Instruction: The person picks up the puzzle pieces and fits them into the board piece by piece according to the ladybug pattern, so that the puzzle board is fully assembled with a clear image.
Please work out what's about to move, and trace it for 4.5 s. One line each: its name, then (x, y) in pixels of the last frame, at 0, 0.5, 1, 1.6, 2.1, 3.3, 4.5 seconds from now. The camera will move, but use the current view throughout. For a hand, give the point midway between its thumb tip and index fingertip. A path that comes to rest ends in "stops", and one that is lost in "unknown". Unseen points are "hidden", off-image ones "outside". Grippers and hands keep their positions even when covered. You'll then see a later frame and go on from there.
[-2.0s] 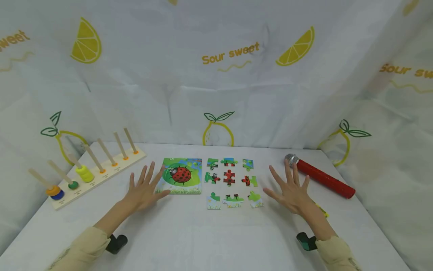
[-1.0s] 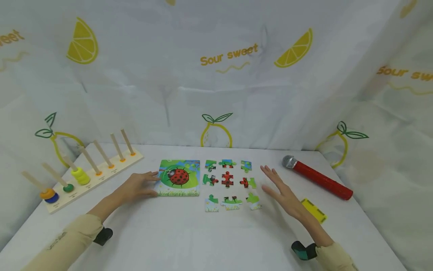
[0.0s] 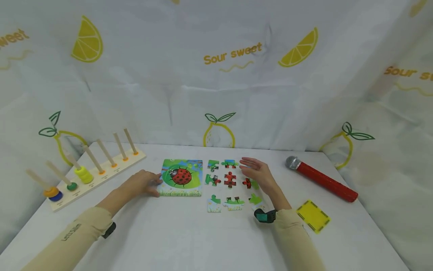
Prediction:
green corner puzzle piece: (213, 165) (213, 165) (213, 165) (213, 165) (211, 167) (205, 164) (183, 168)
right hand: (248, 164) (233, 162) (226, 161) (220, 163) (217, 165) (214, 165) (193, 167)

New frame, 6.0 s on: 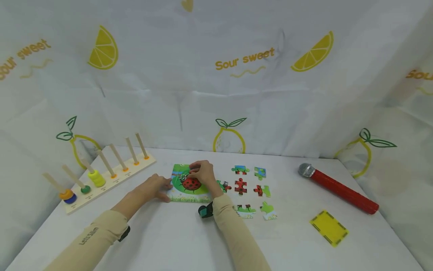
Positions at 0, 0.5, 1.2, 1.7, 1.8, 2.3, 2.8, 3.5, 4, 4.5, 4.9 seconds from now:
right hand: (193, 172) (189, 171) (190, 171) (192, 170) (193, 169) (216, 163) (251, 160) (251, 168) (249, 170) stops

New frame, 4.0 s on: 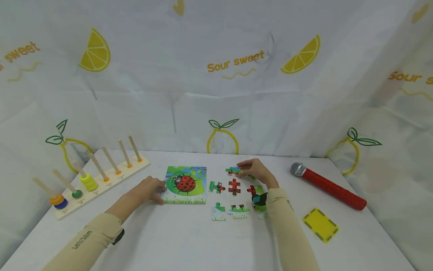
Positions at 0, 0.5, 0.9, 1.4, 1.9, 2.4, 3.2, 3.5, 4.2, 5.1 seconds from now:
blue-green edge puzzle piece with red tab: (233, 171) (233, 169) (232, 168) (229, 168) (223, 169) (211, 170) (194, 172) (190, 172) stops
right hand: (243, 171) (241, 169) (241, 170) (238, 170) (232, 170) (220, 170) (202, 172) (197, 173) stops

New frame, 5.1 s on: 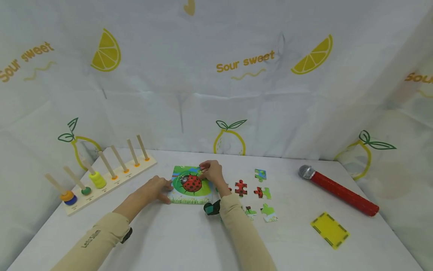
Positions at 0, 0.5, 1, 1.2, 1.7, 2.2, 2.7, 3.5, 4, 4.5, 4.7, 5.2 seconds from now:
right hand: (204, 173) (205, 171) (205, 171) (206, 169) (226, 160) (246, 161) (260, 163) (271, 171) (270, 175) (269, 171) (268, 171) (264, 172)

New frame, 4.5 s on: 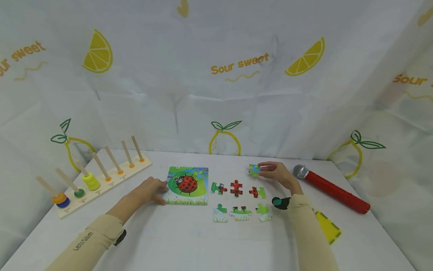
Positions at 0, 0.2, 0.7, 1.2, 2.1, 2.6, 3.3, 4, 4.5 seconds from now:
blue corner puzzle piece: (254, 170) (253, 170) (248, 172) (234, 173) (211, 173) (203, 173) stops
right hand: (264, 171) (263, 171) (259, 172) (245, 173) (221, 172) (215, 172) (209, 173) stops

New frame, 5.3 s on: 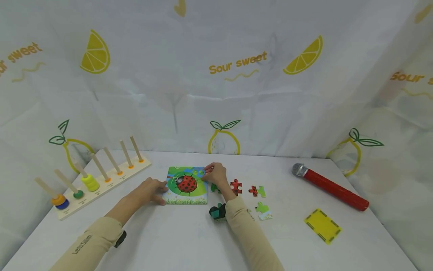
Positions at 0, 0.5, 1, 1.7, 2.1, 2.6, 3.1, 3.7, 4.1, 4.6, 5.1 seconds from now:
ladybug face puzzle piece: (214, 187) (214, 187) (214, 187) (214, 187) (214, 187) (214, 187) (214, 187) (214, 187) (218, 187) (220, 185) (224, 183)
right hand: (207, 175) (207, 175) (206, 176) (206, 176) (208, 175) (210, 172) (230, 172) (231, 182) (226, 188) (226, 188) (228, 184)

